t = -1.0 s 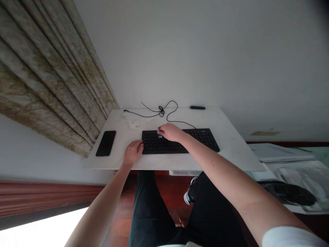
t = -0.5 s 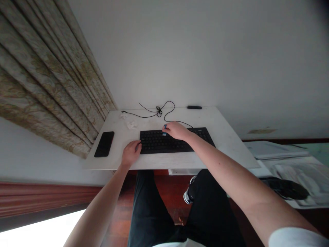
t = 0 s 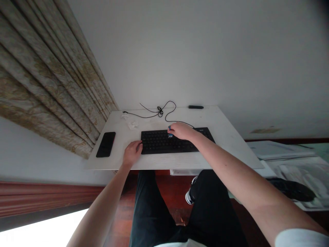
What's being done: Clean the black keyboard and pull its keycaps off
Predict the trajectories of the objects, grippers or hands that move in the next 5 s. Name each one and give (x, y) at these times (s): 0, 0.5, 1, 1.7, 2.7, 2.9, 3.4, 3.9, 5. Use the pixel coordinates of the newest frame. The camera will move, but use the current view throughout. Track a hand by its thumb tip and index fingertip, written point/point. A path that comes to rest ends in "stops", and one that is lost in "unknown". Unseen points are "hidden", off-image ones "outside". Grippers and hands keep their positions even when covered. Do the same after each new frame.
small blue cleaning brush: (170, 132) (175, 131) (179, 131) (178, 131) (193, 129) (199, 129) (205, 130) (208, 129) (211, 130)
right hand: (166, 131)/(168, 134) (172, 131)/(172, 134) (175, 131)/(176, 134) (178, 132)/(176, 134) (192, 130)/(191, 133) (198, 130)/(197, 134) (203, 131)/(202, 134) (207, 130)/(205, 133) (209, 131)/(206, 134)

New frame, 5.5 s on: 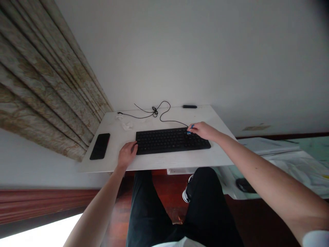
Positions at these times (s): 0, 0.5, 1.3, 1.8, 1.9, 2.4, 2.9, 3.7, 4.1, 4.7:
small blue cleaning brush: (190, 129) (174, 131) (141, 134) (135, 134) (135, 136) (142, 135) (145, 136) (135, 138) (155, 136) (161, 136)
left hand: (136, 146)/(138, 143) (136, 146)/(138, 143) (136, 146)/(138, 143) (131, 148)/(135, 149) (131, 149)/(134, 150) (133, 148)/(136, 145) (134, 148)/(137, 145) (132, 148)/(135, 147) (135, 149)/(140, 144) (156, 149)/(157, 142)
right hand: (189, 130)/(187, 134) (172, 132)/(171, 135) (139, 134)/(141, 138) (134, 135)/(132, 139) (134, 137)/(133, 140) (140, 138)/(140, 141) (143, 137)/(145, 141) (134, 138)/(135, 142) (153, 137)/(154, 141) (160, 137)/(161, 140)

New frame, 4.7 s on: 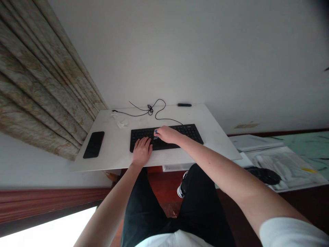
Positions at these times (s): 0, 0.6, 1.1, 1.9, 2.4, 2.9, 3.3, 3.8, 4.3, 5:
small blue cleaning brush: (156, 134) (149, 134) (178, 131) (186, 129) (194, 129) (198, 128) (200, 128) (206, 130) (160, 132) (133, 138)
left hand: (151, 146)/(152, 140) (151, 146)/(152, 140) (152, 147)/(152, 140) (165, 147)/(166, 140) (165, 147)/(166, 140) (134, 146)/(135, 142) (134, 146)/(132, 140) (132, 146)/(132, 141) (126, 146)/(129, 141) (123, 147)/(125, 140)
right hand: (155, 135)/(156, 138) (149, 135)/(148, 139) (175, 132)/(175, 136) (186, 130)/(183, 133) (193, 129)/(191, 132) (199, 128)/(195, 131) (201, 129)/(198, 131) (204, 130)/(202, 133) (159, 132)/(157, 135) (132, 139)/(129, 142)

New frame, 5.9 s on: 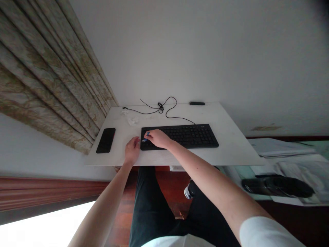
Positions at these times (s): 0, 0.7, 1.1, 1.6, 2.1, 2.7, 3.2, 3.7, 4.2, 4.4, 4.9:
small blue cleaning brush: (146, 137) (155, 135) (154, 136) (161, 135) (168, 135) (176, 134) (181, 133) (188, 132) (190, 132) (181, 133) (172, 133)
right hand: (145, 137)/(144, 140) (154, 136)/(153, 139) (153, 137)/(153, 140) (160, 137)/(160, 140) (167, 135)/(168, 138) (173, 134)/(174, 138) (179, 133)/(180, 137) (186, 133)/(186, 136) (187, 133)/(186, 137) (180, 134)/(177, 137) (171, 133)/(169, 137)

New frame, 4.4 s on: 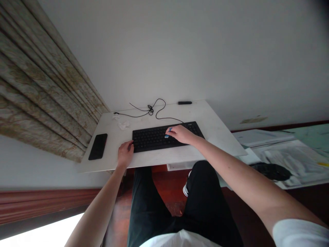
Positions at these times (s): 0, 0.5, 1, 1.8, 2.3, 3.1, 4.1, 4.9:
small blue cleaning brush: (168, 132) (160, 133) (157, 134) (174, 132) (185, 130) (205, 128) (186, 131) (159, 135)
right hand: (167, 133)/(165, 137) (159, 134)/(158, 137) (156, 135)/(156, 139) (172, 133)/(172, 137) (183, 132)/(182, 135) (204, 129)/(202, 132) (185, 131)/(183, 135) (158, 136)/(157, 140)

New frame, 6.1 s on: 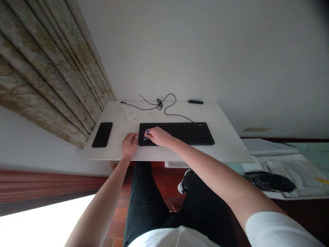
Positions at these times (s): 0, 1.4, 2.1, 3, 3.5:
small blue cleaning brush: (147, 135) (146, 135) (146, 134) (155, 134) (162, 135)
right hand: (145, 136)/(144, 139) (144, 135)/(144, 138) (145, 135)/(145, 138) (154, 134)/(155, 138) (161, 135)/(161, 138)

